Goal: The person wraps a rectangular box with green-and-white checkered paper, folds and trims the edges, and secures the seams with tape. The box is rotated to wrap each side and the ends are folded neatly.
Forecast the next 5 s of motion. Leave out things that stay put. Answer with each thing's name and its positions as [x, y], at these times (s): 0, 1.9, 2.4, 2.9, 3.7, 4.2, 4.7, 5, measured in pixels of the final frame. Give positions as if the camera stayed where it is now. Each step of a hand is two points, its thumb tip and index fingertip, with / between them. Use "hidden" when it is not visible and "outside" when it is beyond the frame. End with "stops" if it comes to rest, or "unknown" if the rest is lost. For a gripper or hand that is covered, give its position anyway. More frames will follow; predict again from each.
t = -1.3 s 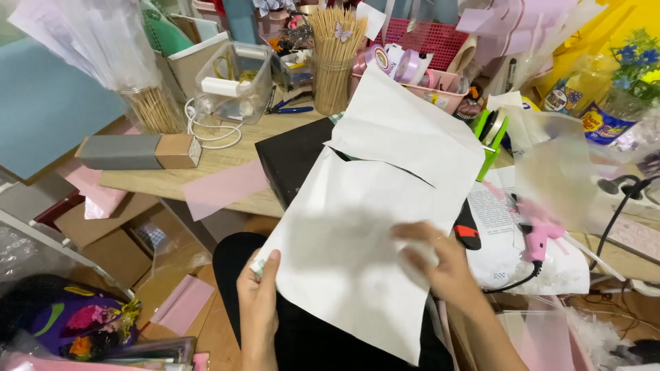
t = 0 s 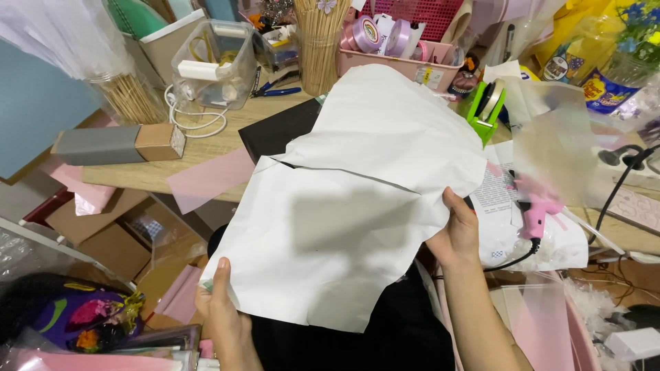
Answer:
large green checkered wrapping paper: [345, 196] [557, 223] [316, 144] [298, 176] [289, 191] [280, 196] [271, 206] [275, 203]
left hand: [223, 261]/[225, 260] [253, 274]/[260, 257] [220, 228]/[245, 205] [247, 211]/[251, 191] [231, 215]/[192, 184] [344, 119]/[328, 100] [337, 133]/[319, 108] [330, 129]/[313, 109]
right hand: [446, 190]/[437, 170] [609, 112]/outside [291, 222]/[256, 194] [307, 193]/[301, 167] [337, 166]/[335, 140] [338, 173]/[338, 142] [338, 179]/[342, 172] [368, 184]/[362, 157]

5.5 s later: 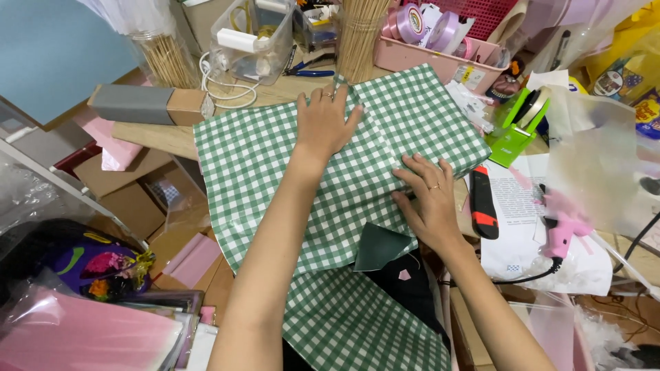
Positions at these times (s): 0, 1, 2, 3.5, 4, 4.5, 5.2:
large green checkered wrapping paper: [289, 180] [285, 201] [279, 202] [280, 194] [285, 195] [285, 192] [286, 188]
left hand: [361, 106]/[344, 87] [345, 111]/[339, 90] [342, 116]/[330, 91] [338, 119]/[334, 112] [377, 173]/[338, 112] stops
right hand: [392, 190]/[393, 170] [379, 177]/[378, 152] [363, 151]/[364, 157] [381, 156]/[383, 151] [373, 151]/[372, 136] [378, 132]/[373, 127] [363, 139]/[372, 122]

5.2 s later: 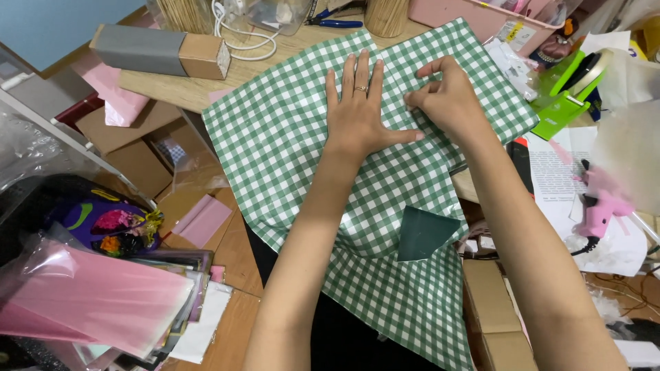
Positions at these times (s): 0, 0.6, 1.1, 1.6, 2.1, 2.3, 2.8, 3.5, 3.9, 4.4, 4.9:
large green checkered wrapping paper: [315, 149] [312, 147] [316, 146] [313, 147] [330, 144] [327, 145] [321, 141] [335, 141] [327, 145] [325, 133] [326, 127]
dark green paper scrap: [424, 233] [424, 233] [424, 233] [424, 233] [433, 228] [438, 220] [448, 206] [504, 210] [508, 208] [458, 192] [578, 116]
left hand: [422, 136]/[378, 59] [425, 135]/[380, 58] [428, 102]/[379, 56] [403, 87]/[373, 55] [416, 200]/[415, 156] [400, 199]/[410, 150] [391, 199]/[404, 149] [435, 193]/[429, 149] [434, 176]/[430, 143] [415, 164]/[429, 127] [410, 162]/[431, 126]
right hand: [408, 96]/[420, 77] [404, 104]/[424, 84] [420, 121]/[419, 113] [422, 238]/[428, 191] [414, 241]/[411, 205] [428, 219]/[421, 202] [445, 200]/[448, 205] [517, 223]/[514, 213] [521, 208]/[528, 196] [467, 198]/[478, 185] [599, 123]/[615, 120]

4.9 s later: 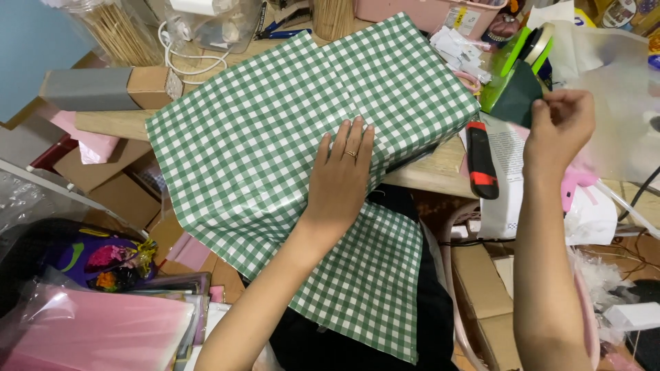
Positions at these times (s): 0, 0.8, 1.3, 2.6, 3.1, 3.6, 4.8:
large green checkered wrapping paper: [270, 142] [270, 139] [282, 123] [284, 136] [273, 136] [276, 135] [275, 122]
dark green paper scrap: [518, 96] [478, 119] stops
pink-handled scissors: [467, 81] hidden hidden hidden hidden hidden [351, 199]
left hand: [362, 164]/[371, 127] [342, 187]/[328, 135] [260, 200]/[249, 187] [232, 229]/[233, 215] [242, 236]/[245, 229] [233, 226]/[245, 224] [232, 233]/[241, 225]
right hand: [540, 100]/[553, 95] [353, 131]/[346, 110] [357, 104]/[352, 90] [467, 81]/[459, 72] [483, 79]/[477, 62] unknown

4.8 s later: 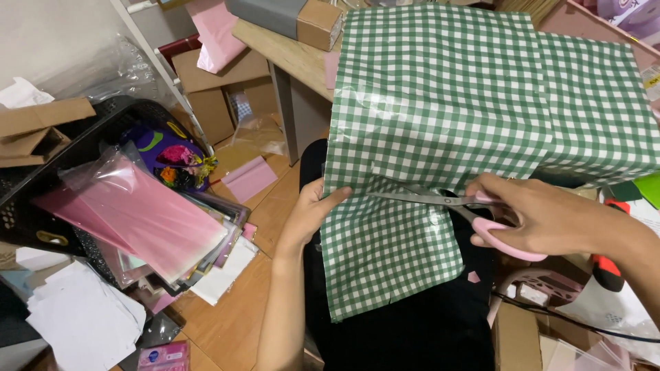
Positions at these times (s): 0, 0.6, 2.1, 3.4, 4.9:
green checkered paper offcut: hidden hidden [390, 258] [342, 175] [539, 275]
pink-handled scissors: [474, 209] [430, 206] [433, 213] outside outside
left hand: [349, 189]/[357, 185] [352, 193]/[354, 201] [349, 204]/[353, 211] [261, 159]/[277, 144] [387, 219]/[390, 181]
right hand: [475, 222]/[473, 212] [430, 217]/[425, 200] [435, 227]/[426, 213] [658, 121]/[653, 139] [655, 268]/[651, 278]

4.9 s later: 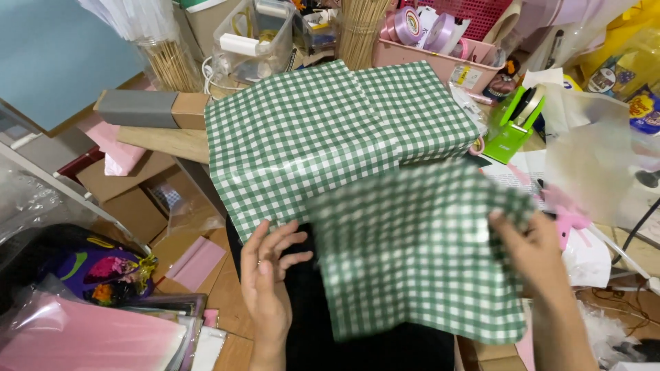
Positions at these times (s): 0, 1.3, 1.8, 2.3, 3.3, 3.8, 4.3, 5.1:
large green checkered wrapping paper: [301, 144] [289, 141] [296, 150] [293, 148] [287, 152] [290, 158] [286, 163] [284, 160]
green checkered paper offcut: [423, 253] [488, 70] stops
piece of clear tape: hidden hidden hidden hidden [519, 128] [470, 108] [368, 107] [360, 114]
left hand: [265, 258]/[267, 224] [359, 169]/[350, 131] [360, 119]/[362, 107] [373, 136]/[359, 106] [370, 143]/[355, 109] [370, 141]/[353, 111] [371, 135]/[349, 109] [372, 136]/[355, 104]
right hand: [491, 214]/[495, 223] [401, 107]/[390, 94] [384, 114]/[380, 98] [530, 117]/[541, 116] [515, 136]/[519, 143] [469, 104]/[476, 109] [369, 102]/[370, 106] [365, 110]/[366, 116]

